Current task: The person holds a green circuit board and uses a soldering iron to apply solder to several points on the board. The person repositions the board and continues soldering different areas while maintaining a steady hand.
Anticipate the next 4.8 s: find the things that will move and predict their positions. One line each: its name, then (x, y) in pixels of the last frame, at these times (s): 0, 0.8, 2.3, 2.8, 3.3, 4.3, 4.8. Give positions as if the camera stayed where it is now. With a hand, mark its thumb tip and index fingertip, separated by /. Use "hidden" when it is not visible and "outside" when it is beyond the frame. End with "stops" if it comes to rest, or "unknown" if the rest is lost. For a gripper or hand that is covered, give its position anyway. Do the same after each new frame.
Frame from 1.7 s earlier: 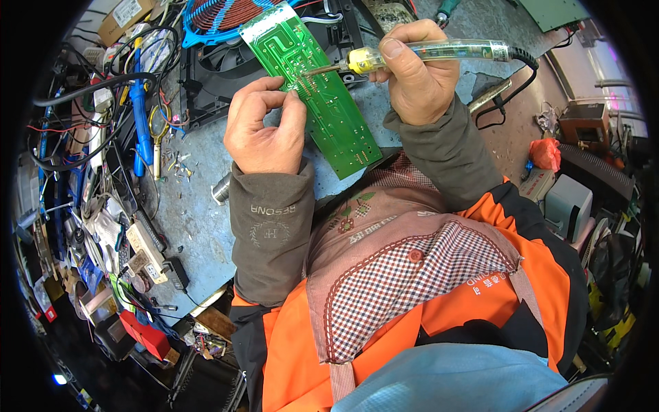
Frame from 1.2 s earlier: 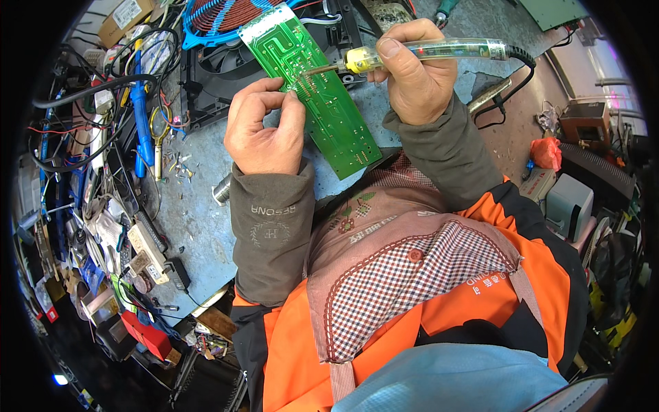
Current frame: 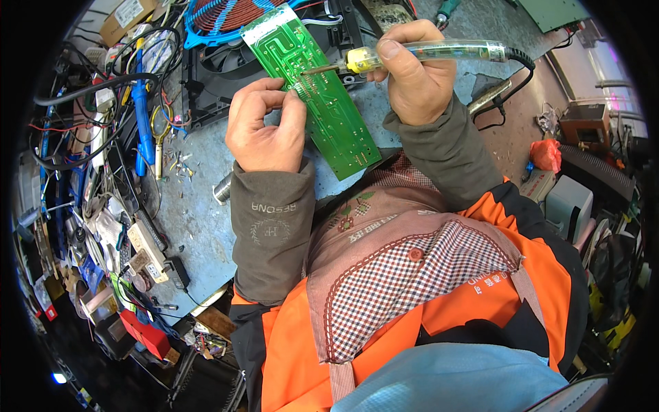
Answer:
right hand: (381, 48)/(381, 43) (391, 42)/(385, 40) (401, 41)/(394, 39) (395, 40)/(389, 39) stops

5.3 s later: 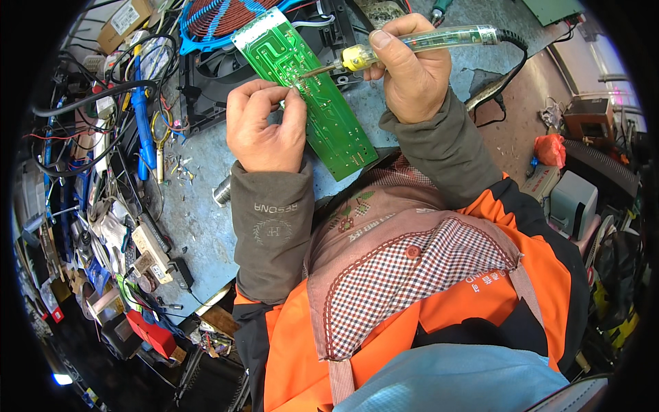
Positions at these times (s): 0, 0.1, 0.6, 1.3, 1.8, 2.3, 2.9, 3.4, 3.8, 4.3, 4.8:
soldering iron with clear handle and yellow collar: (405, 44) (405, 44) (407, 46) (408, 62) (412, 57) (407, 56) (412, 52) stops
right hand: (379, 39)/(378, 39) (381, 40)/(378, 39) (385, 40)/(382, 39) (369, 57)/(374, 51) (376, 53)/(378, 48) (370, 54)/(373, 48) (384, 46)/(383, 44) (382, 45)/(383, 44) (377, 46)/(381, 45) stops

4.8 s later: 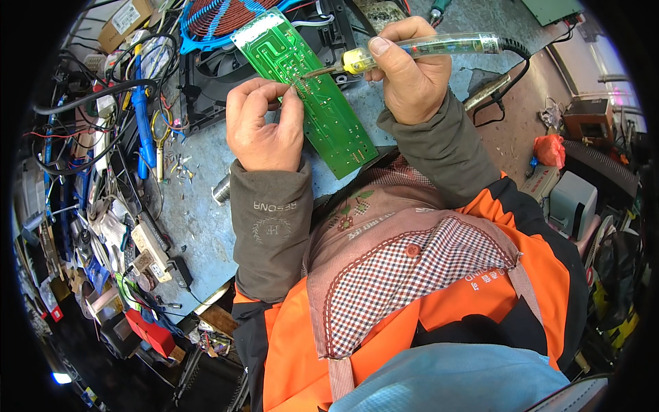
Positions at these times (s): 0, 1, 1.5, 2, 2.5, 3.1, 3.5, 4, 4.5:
soldering iron with clear handle and yellow collar: (406, 48) (422, 45) (493, 55) (489, 52) (504, 72) (409, 45) (406, 45) (407, 46) (412, 50)
right hand: (372, 46)/(374, 44) (404, 35)/(396, 32) (479, 51)/(484, 42) (458, 37)/(458, 38) (473, 42)/(473, 39) (389, 37)/(383, 39) (385, 38)/(380, 39) (383, 40)/(380, 40) (391, 41)/(386, 39)

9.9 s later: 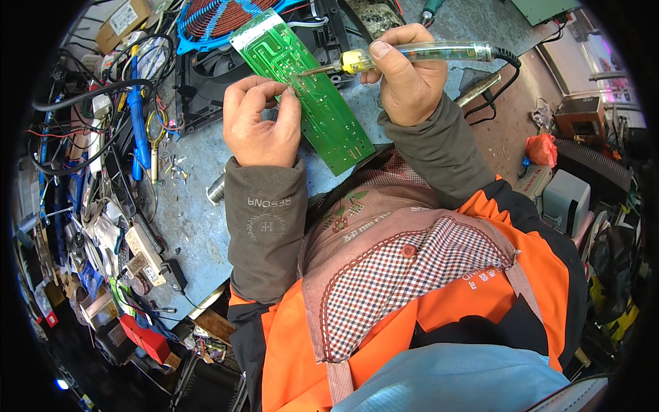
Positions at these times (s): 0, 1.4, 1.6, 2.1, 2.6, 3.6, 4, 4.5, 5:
right hand: (374, 46)/(375, 44) (387, 46)/(382, 43) (384, 47)/(381, 46) (371, 47)/(373, 45) unknown

